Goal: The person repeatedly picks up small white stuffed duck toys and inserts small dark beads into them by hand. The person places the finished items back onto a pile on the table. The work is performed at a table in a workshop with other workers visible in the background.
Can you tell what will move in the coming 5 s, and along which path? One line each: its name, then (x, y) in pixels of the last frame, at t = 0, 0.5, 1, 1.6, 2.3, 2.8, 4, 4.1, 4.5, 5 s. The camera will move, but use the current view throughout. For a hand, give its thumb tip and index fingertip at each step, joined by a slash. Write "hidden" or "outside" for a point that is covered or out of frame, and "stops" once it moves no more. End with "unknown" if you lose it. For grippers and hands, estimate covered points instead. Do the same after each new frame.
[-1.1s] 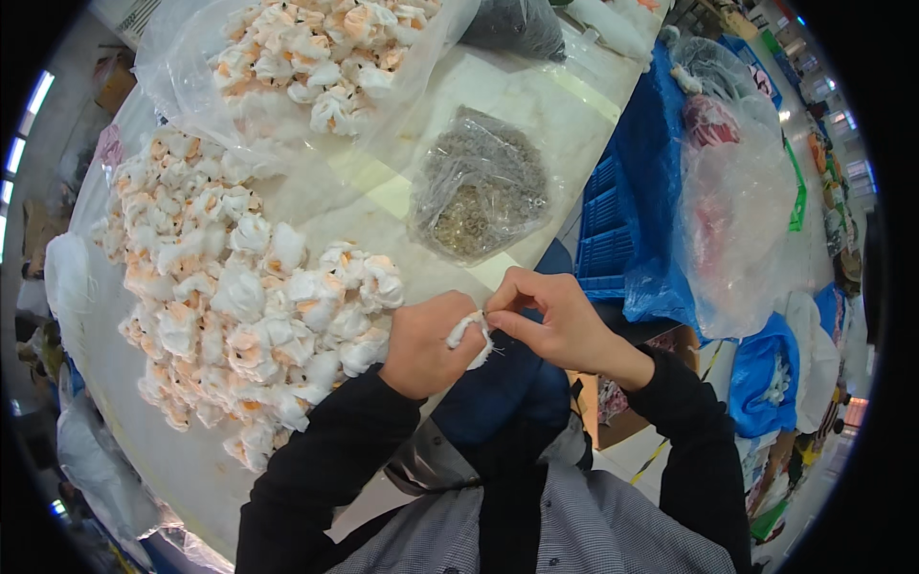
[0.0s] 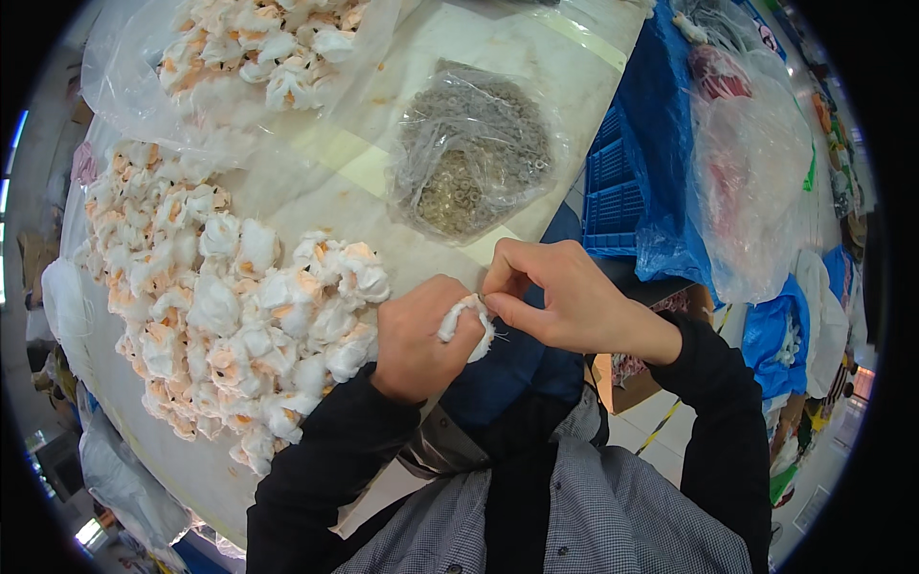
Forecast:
small white stuffed duck toy: (468, 323) (470, 323) (472, 321) (465, 313) (469, 274) (473, 280) (461, 284) (463, 283) (452, 282) (453, 306)
left hand: (471, 308)/(467, 309) (477, 313)/(469, 311) (479, 310)/(469, 308) (471, 305)/(471, 295) (464, 291)/(458, 243) (460, 297)/(453, 248) (443, 279)/(459, 271) (441, 278)/(459, 269) (461, 294)/(469, 267) (474, 308)/(470, 297)
right hand: (494, 305)/(505, 294) (493, 306)/(502, 294) (490, 303)/(502, 293) (485, 304)/(490, 292) (488, 299)/(496, 294) (495, 283)/(494, 254) (477, 270)/(486, 253) (479, 285)/(493, 265) (474, 294)/(478, 281) (480, 297)/(485, 291)

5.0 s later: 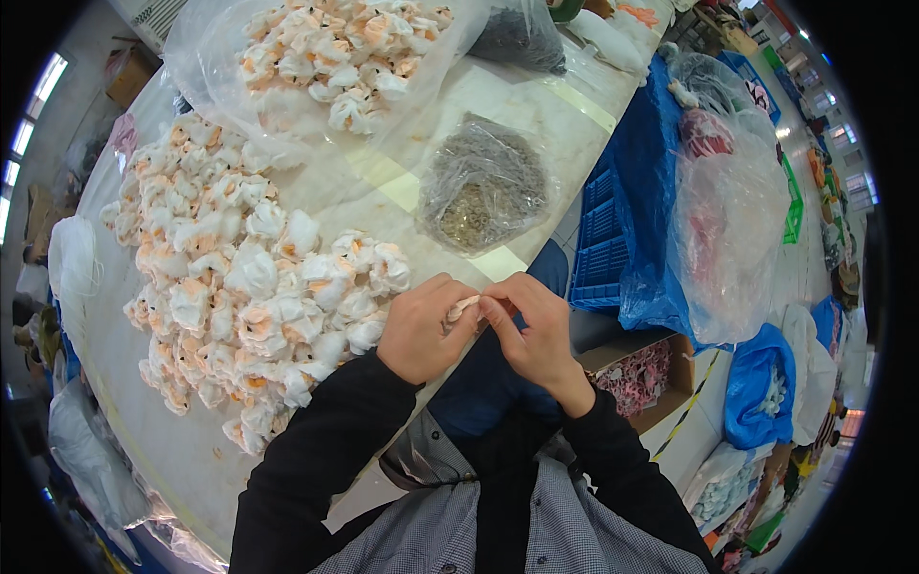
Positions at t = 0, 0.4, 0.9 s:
small white stuffed duck toy: (459, 309) (453, 306) (443, 292)
left hand: (477, 311)/(474, 302) (466, 304)/(465, 295) (456, 289)/(454, 282)
right hand: (482, 301)/(487, 298) (480, 296)/(484, 292) (453, 218)/(454, 212)

